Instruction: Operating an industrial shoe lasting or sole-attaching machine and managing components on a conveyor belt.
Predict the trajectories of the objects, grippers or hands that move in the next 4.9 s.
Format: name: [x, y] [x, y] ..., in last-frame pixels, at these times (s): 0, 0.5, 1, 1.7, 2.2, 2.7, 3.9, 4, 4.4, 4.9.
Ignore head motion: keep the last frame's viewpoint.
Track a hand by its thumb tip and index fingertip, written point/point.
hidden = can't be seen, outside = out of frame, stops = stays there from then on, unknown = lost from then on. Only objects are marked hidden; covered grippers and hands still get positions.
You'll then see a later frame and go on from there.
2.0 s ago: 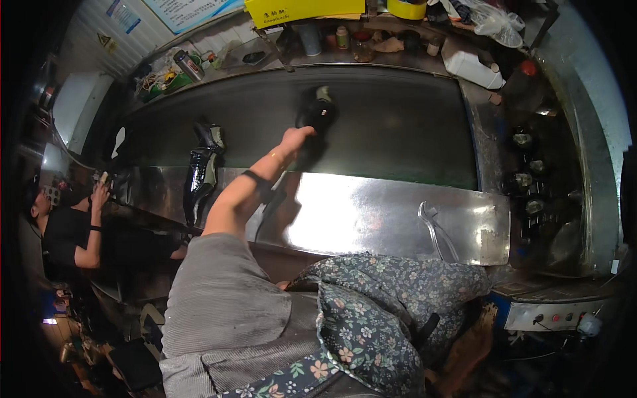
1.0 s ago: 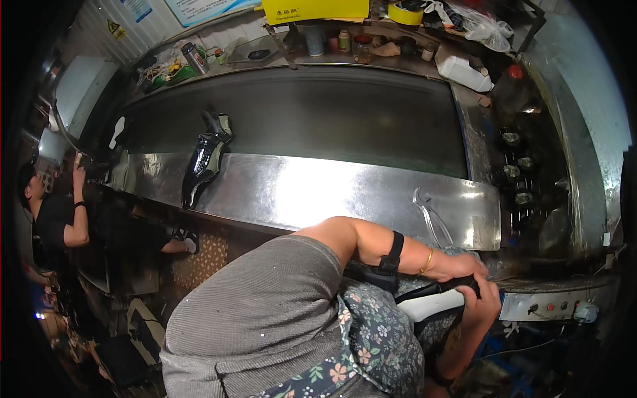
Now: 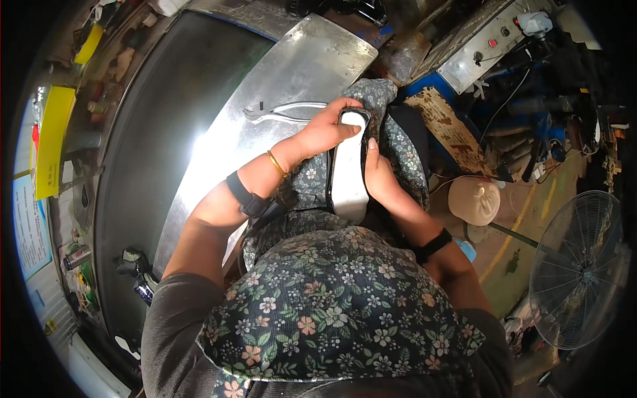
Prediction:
black shoe on a last with white insole: [349, 167] [355, 163] [337, 159] [337, 152] [317, 146] [225, 131] [220, 112] [220, 113] [237, 130] [581, 132]
black shoe on a last with white insole: hidden [583, 154] [583, 154] [583, 154] [583, 154] hidden [376, 100] [377, 83] outside outside
left hand: [359, 129]/[363, 108] [352, 105]/[362, 99] [320, 133]/[316, 131] [355, 86]/[336, 98] [310, 157]/[321, 141] [263, 186]/[262, 165] [242, 126]/[217, 108] [235, 125]/[207, 109] [218, 107]/[220, 105] [324, 164]/[329, 145]
right hand: [365, 141]/[357, 153] [364, 145]/[365, 130] [346, 136]/[357, 121] [362, 81]/[365, 80] [382, 81]/[378, 78] [570, 135]/[581, 131] [424, 116]/[399, 107] [423, 98]/[401, 86] [295, 130]/[296, 97] [559, 142]/[578, 133]

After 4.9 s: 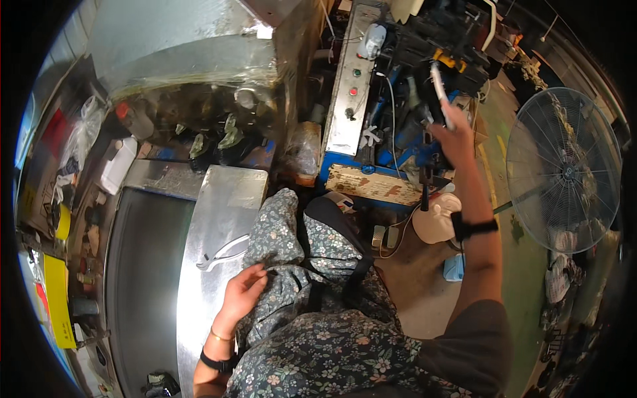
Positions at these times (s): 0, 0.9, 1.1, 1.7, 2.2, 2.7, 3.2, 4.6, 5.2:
black shoe on a last with white insole: [441, 99] [451, 95] [440, 92] [441, 103] [441, 114] stops
black shoe on a last with white insole: [161, 384] [161, 384] [161, 384] [152, 388] [144, 346] [247, 301] [270, 296] [273, 277] [278, 274]
left hand: [264, 282]/[262, 267] [269, 271]/[266, 258] [242, 280]/[239, 274] [162, 372]/[166, 377] [158, 341]/[154, 350] [241, 255]/[233, 231] [262, 228]/[259, 218] [267, 249]/[259, 232] [258, 242]/[262, 230]
right hand: [431, 128]/[442, 103] [435, 112]/[444, 94] [430, 102]/[435, 88] [380, 126]/[385, 116] [341, 211]/[341, 206] [250, 217]/[243, 205] [272, 230]/[264, 215] [299, 246]/[294, 254] [288, 264]/[285, 250]

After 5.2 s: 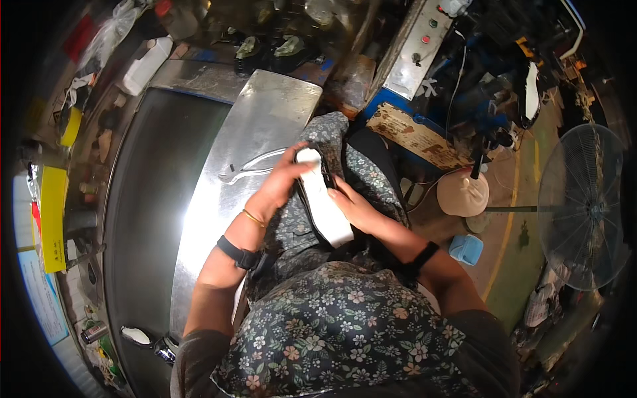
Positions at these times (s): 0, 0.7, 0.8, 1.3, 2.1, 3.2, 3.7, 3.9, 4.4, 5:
black shoe on a last with white insole: [530, 94] [530, 94] [530, 94] [530, 94] [533, 87] [190, 72] [214, 48] stops
black shoe on a last with white insole: [322, 197] [307, 193] [308, 192] [311, 190] [235, 170] [225, 191] [229, 181] [226, 181] [456, 110] [538, 97]
left hand: [303, 156]/[306, 145] [286, 171]/[285, 162] [272, 146]/[286, 163] [309, 176]/[286, 161] [253, 226]/[248, 204] [193, 63]/[184, 59] [233, 182]/[204, 161] [222, 168]/[214, 161] [314, 204]/[313, 186] [320, 208]/[321, 197]
right hand: [328, 189]/[325, 173] [317, 179]/[321, 159] [329, 152]/[322, 156] [313, 116]/[306, 123] [513, 97]/[533, 89] [352, 187]/[349, 181] [346, 184]/[343, 180] [318, 178]/[312, 166] [445, 156]/[463, 117] [524, 106]/[537, 91]

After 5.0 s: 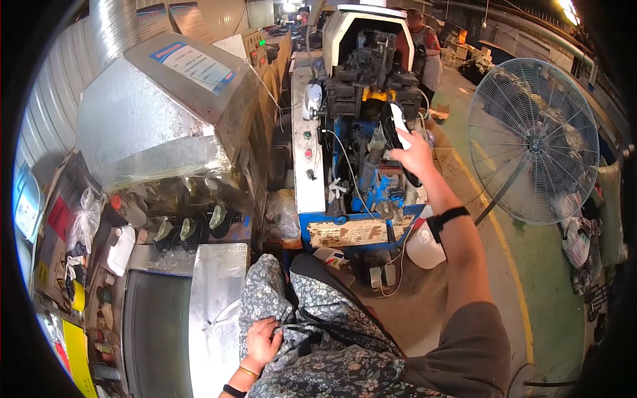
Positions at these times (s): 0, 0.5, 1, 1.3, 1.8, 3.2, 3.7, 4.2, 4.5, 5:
black shoe on a last with white insole: [400, 134] [384, 134] [385, 129] [383, 117] [400, 138] stops
black shoe on a last with white insole: hidden hidden hidden hidden hidden hidden [192, 350] [284, 332] [264, 330] [275, 324]
left hand: [281, 334]/[278, 325] [280, 335]/[278, 328] [283, 330]/[279, 324] [274, 336]/[272, 329] outside [171, 378]/[159, 363] [181, 356]/[172, 325] [240, 283]/[251, 278] [228, 284]/[246, 288] [261, 306]/[244, 286]
right hand: [394, 154]/[398, 130] [377, 158]/[381, 131] [379, 150]/[381, 125] [376, 135]/[379, 112] [344, 149]/[346, 144] [297, 285]/[295, 281] [208, 355]/[183, 322] [257, 329]/[247, 304] [248, 323]/[238, 302] [263, 309]/[258, 287]

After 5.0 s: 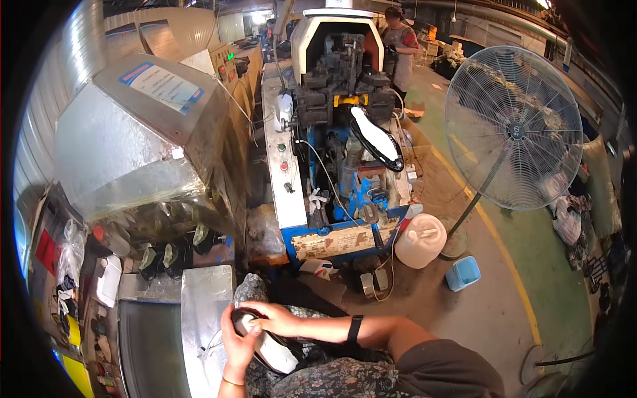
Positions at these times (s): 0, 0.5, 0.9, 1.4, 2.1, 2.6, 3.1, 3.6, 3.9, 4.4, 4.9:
black shoe on a last with white insole: [375, 137] [375, 137] [375, 137] [375, 137] [375, 137] [375, 137] [375, 137] [354, 139] [240, 295] [280, 340] [284, 346]
black shoe on a last with white insole: [267, 343] [273, 343] [265, 345] [262, 337] [259, 339] [258, 340] [218, 351] [213, 343] hidden hidden hidden
left hand: [250, 326]/[231, 307] [242, 322]/[236, 313] [245, 320]/[239, 312] [228, 316]/[239, 311] [221, 322]/[244, 343] [250, 327]/[232, 322] [223, 371]/[201, 350] [232, 363]/[225, 354] [194, 274]/[214, 267] [253, 306]/[265, 295] [246, 307]/[255, 299]
right hand: [253, 328]/[246, 307] [268, 315]/[268, 328] [258, 327]/[267, 325] [256, 326]/[259, 312] [257, 312]/[257, 311] [235, 287]/[235, 294] [290, 211]/[289, 208] [360, 174]/[358, 146] [269, 333]/[257, 286] [272, 322]/[259, 308] [262, 319]/[257, 318]

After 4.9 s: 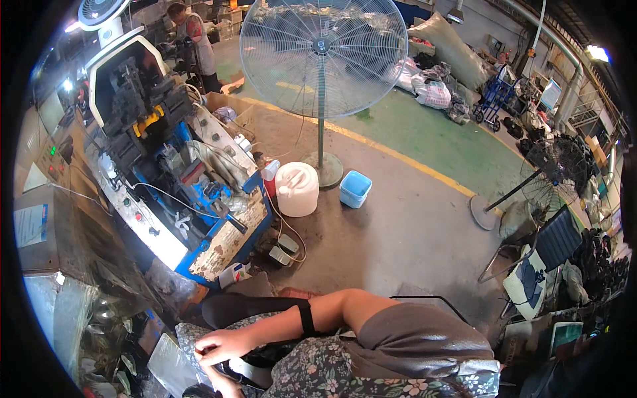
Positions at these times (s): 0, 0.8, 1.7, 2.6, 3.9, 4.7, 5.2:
black shoe on a last with white insole: [244, 368] [250, 354] [209, 349] [142, 356] stops
black shoe on a last with white insole: hidden outside outside [145, 316] [157, 146] [148, 138] [148, 138]
left hand: [197, 361]/[198, 348] [219, 343]/[229, 339] outside [213, 373]/[190, 366] [240, 392]/[232, 388] outside unknown
right hand: [204, 363]/[203, 364] [233, 347]/[245, 335] [204, 311]/[202, 314] [178, 314]/[154, 288] [162, 169]/[155, 145] [185, 270]/[183, 265] [248, 295]/[246, 293]

